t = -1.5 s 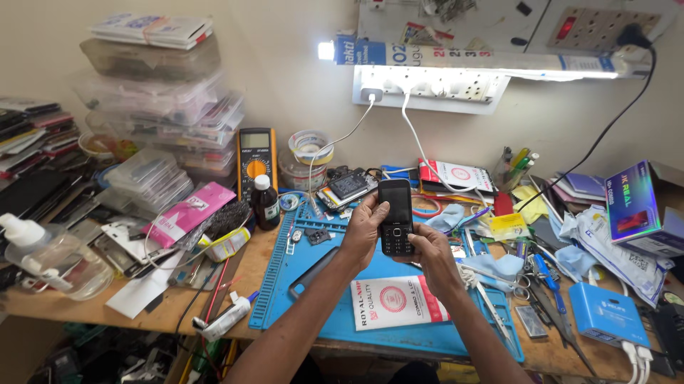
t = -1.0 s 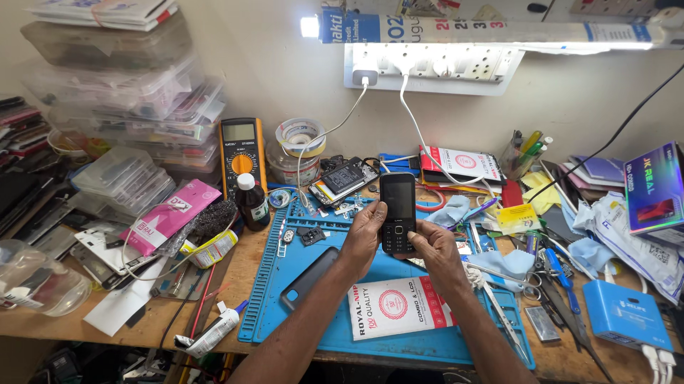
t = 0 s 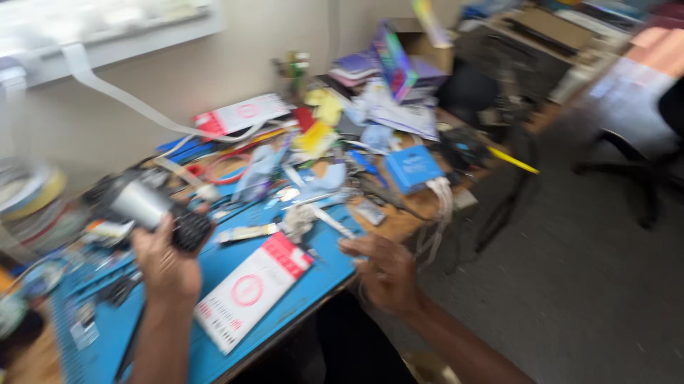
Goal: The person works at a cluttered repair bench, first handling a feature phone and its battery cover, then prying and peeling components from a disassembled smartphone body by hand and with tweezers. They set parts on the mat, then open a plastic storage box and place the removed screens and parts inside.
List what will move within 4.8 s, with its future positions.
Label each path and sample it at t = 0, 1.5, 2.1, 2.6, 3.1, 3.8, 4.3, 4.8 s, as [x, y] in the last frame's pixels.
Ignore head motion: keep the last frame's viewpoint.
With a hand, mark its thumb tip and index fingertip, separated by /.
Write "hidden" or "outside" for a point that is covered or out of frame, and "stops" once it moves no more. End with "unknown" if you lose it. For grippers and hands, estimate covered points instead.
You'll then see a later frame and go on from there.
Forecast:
black keypad feature phone: [158, 213] [356, 277] [306, 245] [288, 319] [285, 308] [296, 312] [307, 298] [315, 299]
white multi-head charging cable: hidden [390, 340] [405, 277] [609, 304] [422, 314] [421, 326] [382, 346] [377, 338]
left hand: [169, 217]/[159, 205] [347, 280]/[358, 267] [303, 242]/[310, 231] [286, 319]/[289, 293] [284, 317]/[274, 282] [316, 314]/[301, 293] [337, 313]/[320, 271] [340, 313]/[325, 267]
right hand: [360, 261]/[350, 247] [394, 362]/[384, 360] [487, 299]/[495, 302] [596, 285]/[576, 259] [383, 282]/[380, 264] [425, 290]/[374, 241] [369, 361]/[354, 280] [343, 329]/[340, 266]

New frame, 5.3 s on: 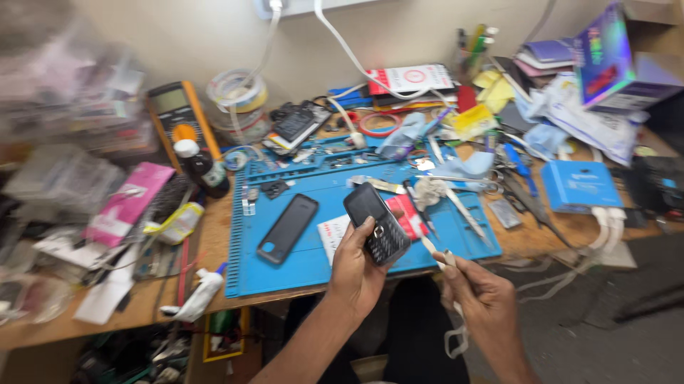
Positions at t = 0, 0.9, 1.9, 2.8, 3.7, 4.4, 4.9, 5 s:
black keypad feature phone: [376, 223] [360, 234] [358, 230] [400, 235] [393, 240] stops
white multi-head charging cable: [454, 299] [405, 258] [411, 260] [401, 300] [404, 303] stops
left hand: [373, 222]/[380, 210] [349, 230]/[364, 220] [355, 232]/[351, 211] [386, 241]/[393, 232] [376, 246]/[379, 234] [382, 247]/[384, 239] stops
right hand: [443, 269]/[433, 252] [399, 263]/[403, 249] [408, 269]/[414, 256] [402, 258]/[401, 248] [406, 245]/[405, 250] [407, 246]/[402, 244] stops

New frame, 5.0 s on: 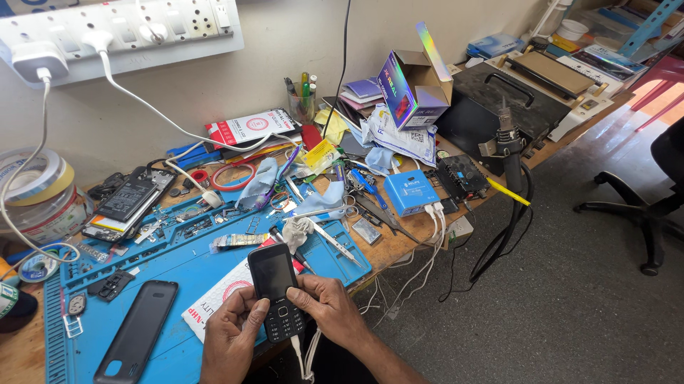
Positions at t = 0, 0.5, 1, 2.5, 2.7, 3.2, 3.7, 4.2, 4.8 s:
black keypad feature phone: [276, 293] [278, 291] [285, 288] [280, 292] [281, 293] [281, 292] [288, 286] [280, 282] [268, 278]
white multi-head charging cable: [305, 359] [306, 359] [308, 358] [310, 361] [310, 361] [312, 361] [310, 359] [313, 356] [319, 353]
left hand: [266, 303]/[267, 291] [267, 303]/[269, 291] [268, 296]/[276, 285] [261, 298]/[270, 291] [261, 299]/[270, 290] [265, 299]/[272, 289] [271, 292]/[279, 285] [270, 284]/[278, 278] [268, 279]/[269, 266]
right hand: [289, 292]/[283, 295] [291, 290]/[284, 296] [301, 285]/[286, 286] [298, 284]/[309, 308] [298, 285]/[307, 310] [299, 285]/[291, 298] [304, 281]/[290, 281] [309, 279]/[299, 269] [306, 321]/[298, 318]

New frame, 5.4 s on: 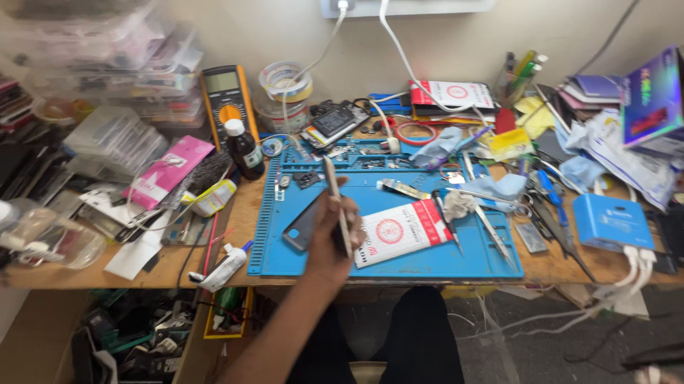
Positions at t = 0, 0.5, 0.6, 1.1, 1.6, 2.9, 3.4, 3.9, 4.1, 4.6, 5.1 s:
black keypad feature phone: [338, 208] [377, 226] [378, 226] [381, 225] [348, 228] [404, 232] [393, 234] [402, 232] [398, 235] [397, 229] [396, 224]
phone battery: hidden [375, 229] [376, 230] [375, 226] [384, 180] [310, 213] stops
black precision screwdriver: [444, 213] [444, 213] [444, 213] [444, 213] hidden [479, 190] [391, 228] [377, 228] [377, 226] [375, 227] [373, 222]
left hand: [332, 197]/[348, 182] [350, 208]/[391, 198] [353, 208]/[391, 200] [359, 207]/[395, 214] [324, 214]/[362, 211] [384, 260]/[369, 212] [373, 258]/[372, 222] [371, 258]/[374, 225] [367, 258]/[374, 224] [381, 245]/[375, 237] [386, 241]/[371, 236]
right hand: [613, 326]/[616, 324] [414, 269]/[411, 254] [397, 248]/[395, 232] [390, 254]/[383, 241] [411, 175]/[405, 164] [475, 192]/[489, 167] [384, 240]/[393, 199] [370, 245]/[373, 210] [375, 242]/[366, 203] [376, 238]/[364, 208] [368, 242]/[365, 202]

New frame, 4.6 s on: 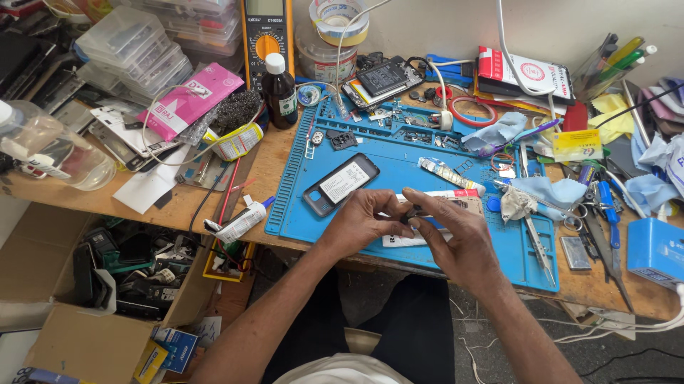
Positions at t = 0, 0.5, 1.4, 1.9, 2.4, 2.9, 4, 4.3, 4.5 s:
left hand: [412, 230]/[406, 220] [417, 226]/[401, 217] [410, 224]/[404, 221] [403, 245]/[404, 198] [403, 246]/[406, 205] stops
right hand: [412, 224]/[409, 189] [402, 226]/[411, 184] [402, 223]/[403, 189] [402, 220]/[415, 180] [410, 217]/[412, 182] [402, 228]/[418, 182] [413, 211]/[417, 178] [415, 214]/[419, 176] [420, 213]/[427, 174]

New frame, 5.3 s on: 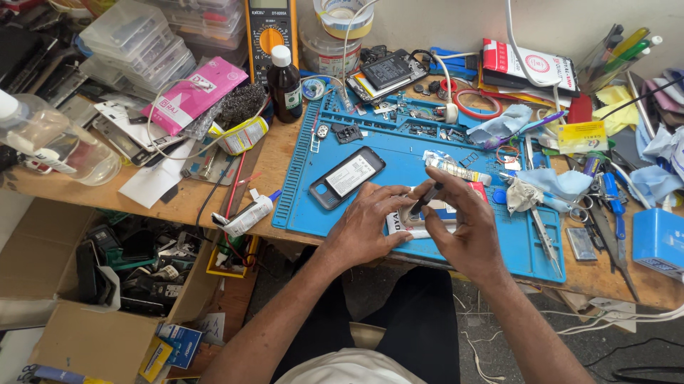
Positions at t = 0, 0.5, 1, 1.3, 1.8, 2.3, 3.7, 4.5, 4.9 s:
black precision screwdriver: [425, 198] [443, 187] [438, 171] [426, 172] [412, 175] stops
left hand: [409, 240]/[411, 201] [406, 238]/[411, 200] [410, 231]/[401, 178] [409, 233]/[401, 181] [410, 231]/[397, 178] stops
right hand: [422, 211]/[427, 169] [434, 205]/[469, 148] [426, 184]/[455, 139] [418, 185]/[439, 144] [408, 189]/[414, 148] [411, 183]/[414, 141] [413, 176]/[417, 136] stops

